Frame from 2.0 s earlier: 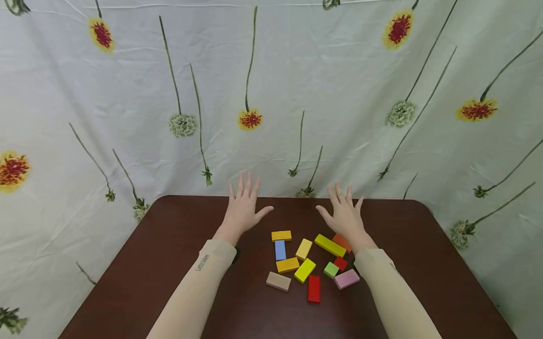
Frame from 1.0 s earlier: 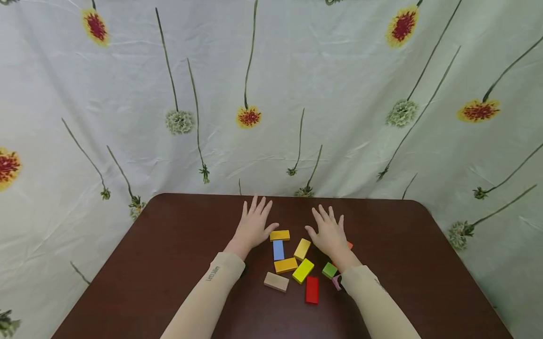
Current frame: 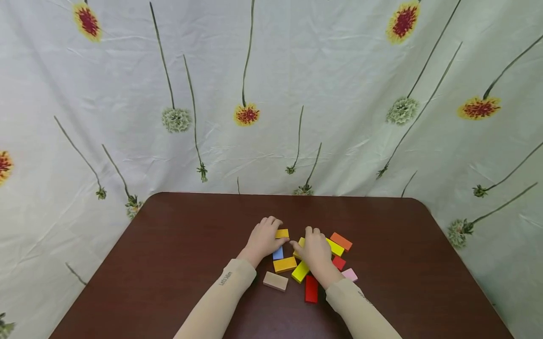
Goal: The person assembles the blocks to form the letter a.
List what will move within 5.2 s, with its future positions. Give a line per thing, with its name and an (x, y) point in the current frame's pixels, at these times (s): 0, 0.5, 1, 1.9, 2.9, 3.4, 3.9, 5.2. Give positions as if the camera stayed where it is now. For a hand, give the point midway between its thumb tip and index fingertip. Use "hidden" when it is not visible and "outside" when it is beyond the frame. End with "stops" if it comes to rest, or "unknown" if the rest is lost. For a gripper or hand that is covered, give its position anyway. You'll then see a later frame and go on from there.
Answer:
pale yellow block: (300, 247) (300, 243) (301, 237) (299, 230) (298, 229) (301, 229) stops
long yellow block: (335, 248) (335, 248) (335, 248) (335, 248) (335, 248) (335, 248) (335, 248) (325, 237)
right hand: (288, 237) (288, 241) (289, 239) (290, 233) (288, 231) (291, 233) (293, 230) (315, 240)

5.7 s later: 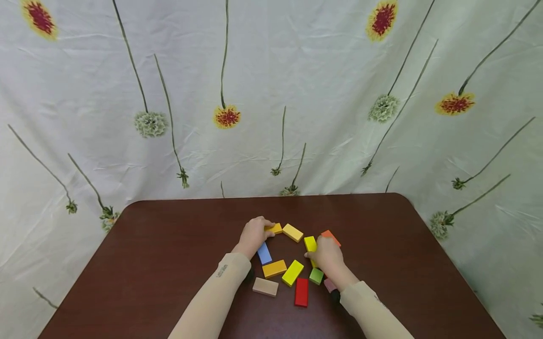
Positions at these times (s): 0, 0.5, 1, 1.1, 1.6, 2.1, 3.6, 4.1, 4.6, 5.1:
left hand: (264, 228) (264, 228) (264, 228) (264, 228) (264, 228) (261, 223) (285, 270) (286, 273) (288, 273) (271, 258)

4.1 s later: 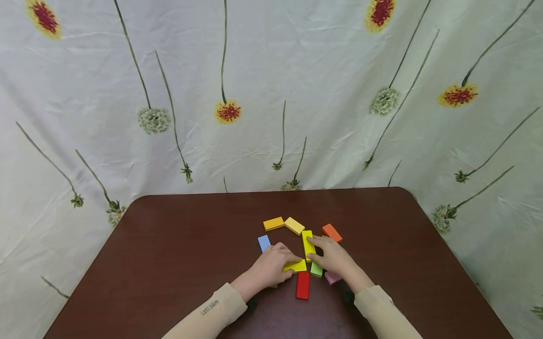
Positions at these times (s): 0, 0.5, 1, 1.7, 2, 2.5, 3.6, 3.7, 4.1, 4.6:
orange-yellow block: (276, 261) (276, 261) (276, 261) (275, 260) (271, 261) (269, 271) (279, 269) stops
left hand: (287, 265) (289, 266) (273, 251) (267, 261) (263, 261) (262, 270) (278, 270) stops

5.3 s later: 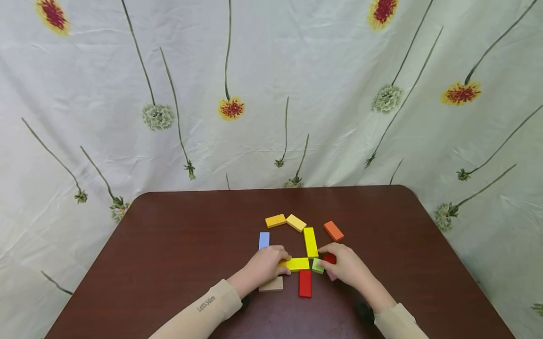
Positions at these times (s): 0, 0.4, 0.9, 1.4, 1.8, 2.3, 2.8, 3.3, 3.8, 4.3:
red rectangular block: (305, 283) (305, 283) (305, 283) (305, 283) (305, 283) (305, 283) (305, 283) (304, 283) (306, 287) (315, 288)
right hand: (306, 258) (307, 267) (304, 268) (302, 266) (302, 264) (301, 262) (301, 261) (289, 280) (290, 291) (297, 291)

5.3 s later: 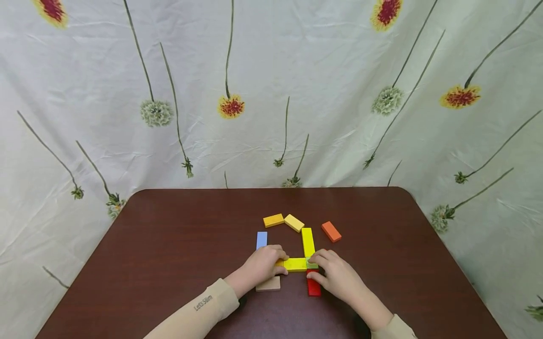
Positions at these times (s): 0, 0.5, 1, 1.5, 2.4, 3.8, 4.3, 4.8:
right hand: (297, 269) (293, 236) (289, 224) (282, 225) (281, 222) (277, 224) (272, 215) (260, 219)

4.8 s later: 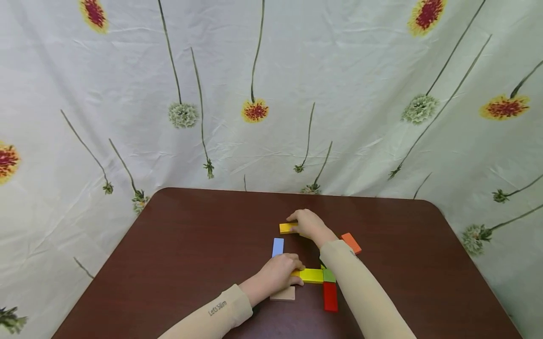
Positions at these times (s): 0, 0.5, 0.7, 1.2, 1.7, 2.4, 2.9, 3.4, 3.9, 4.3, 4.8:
right hand: (278, 225) (277, 228) (277, 228) (277, 228) (279, 225) (295, 231) (297, 227) (312, 239) (314, 267) (314, 277) (314, 278)

